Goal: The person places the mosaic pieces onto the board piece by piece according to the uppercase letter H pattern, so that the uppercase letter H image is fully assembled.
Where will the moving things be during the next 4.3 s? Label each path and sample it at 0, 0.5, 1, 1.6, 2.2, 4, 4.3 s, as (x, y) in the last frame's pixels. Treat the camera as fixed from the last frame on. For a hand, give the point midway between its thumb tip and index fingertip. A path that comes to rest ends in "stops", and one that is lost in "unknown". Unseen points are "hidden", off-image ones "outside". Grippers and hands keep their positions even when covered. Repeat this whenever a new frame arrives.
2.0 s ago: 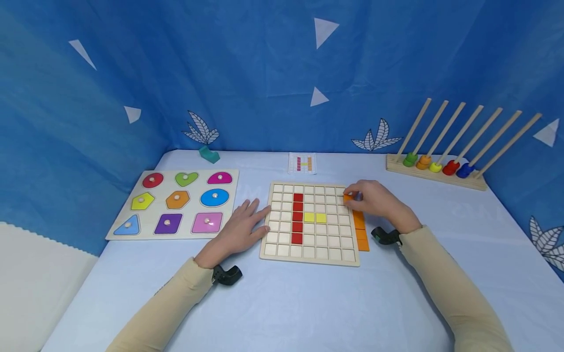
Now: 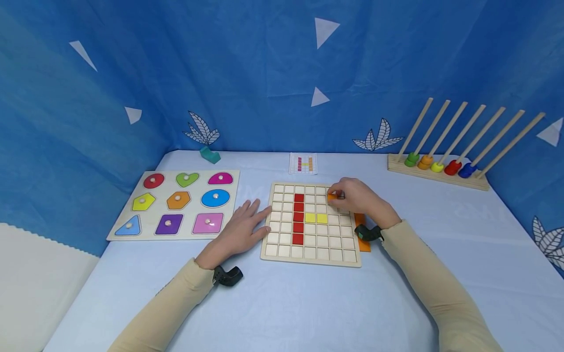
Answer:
right hand: (329, 200) (329, 202) (330, 202) (333, 201) (351, 205) (358, 214) (358, 214)

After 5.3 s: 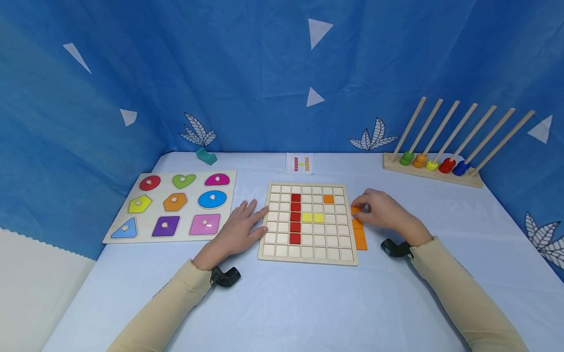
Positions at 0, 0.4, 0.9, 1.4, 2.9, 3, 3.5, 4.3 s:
orange square mosaic tile: (356, 211) (356, 211) (356, 210) (348, 206) (330, 207) stops
right hand: (355, 213) (355, 212) (355, 212) (346, 209) (327, 209) stops

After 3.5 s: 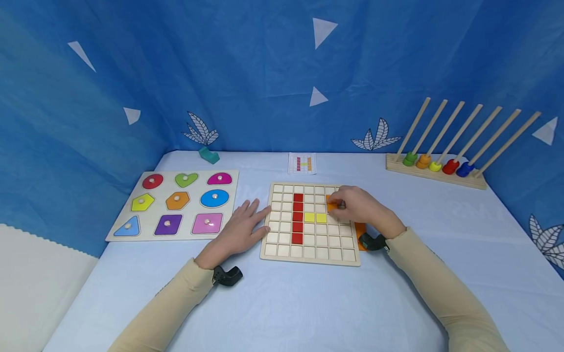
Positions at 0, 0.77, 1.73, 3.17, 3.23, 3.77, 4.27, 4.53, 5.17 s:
right hand: (330, 210) (330, 210) (350, 213) (359, 224) stops

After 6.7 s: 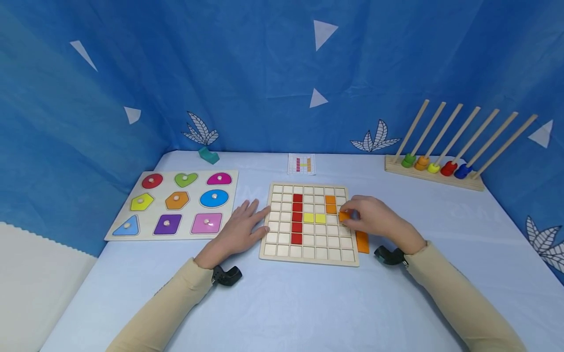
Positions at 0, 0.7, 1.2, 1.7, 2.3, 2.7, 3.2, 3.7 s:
orange square mosaic tile: (344, 216) (335, 216) stops
right hand: (343, 220) (334, 220) (332, 221) (331, 222) (331, 222) (333, 222) (334, 222) (348, 222)

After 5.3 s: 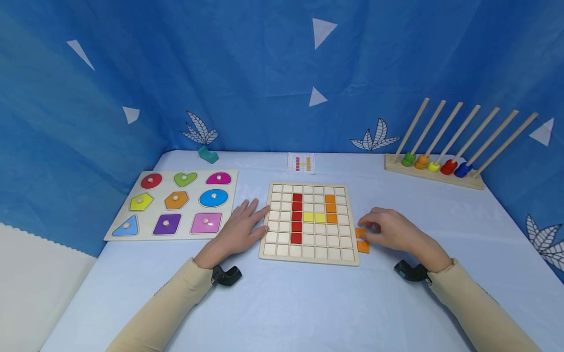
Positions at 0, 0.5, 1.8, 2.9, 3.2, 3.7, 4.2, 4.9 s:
orange square mosaic tile: (360, 233) (361, 232) (362, 230) (339, 225) (337, 225) stops
right hand: (362, 234) (360, 236) (361, 235) (337, 229) (334, 230) stops

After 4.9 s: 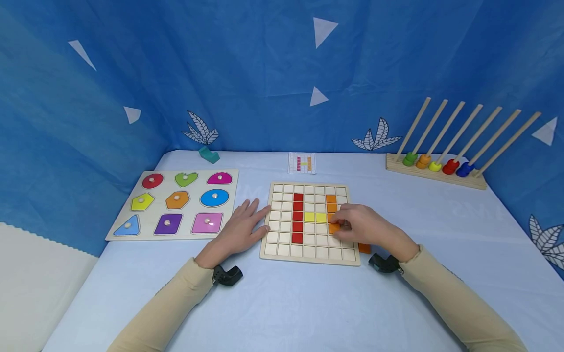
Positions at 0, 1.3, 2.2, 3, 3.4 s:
right hand: (333, 232) (340, 229) (362, 240) (364, 247) (362, 248)

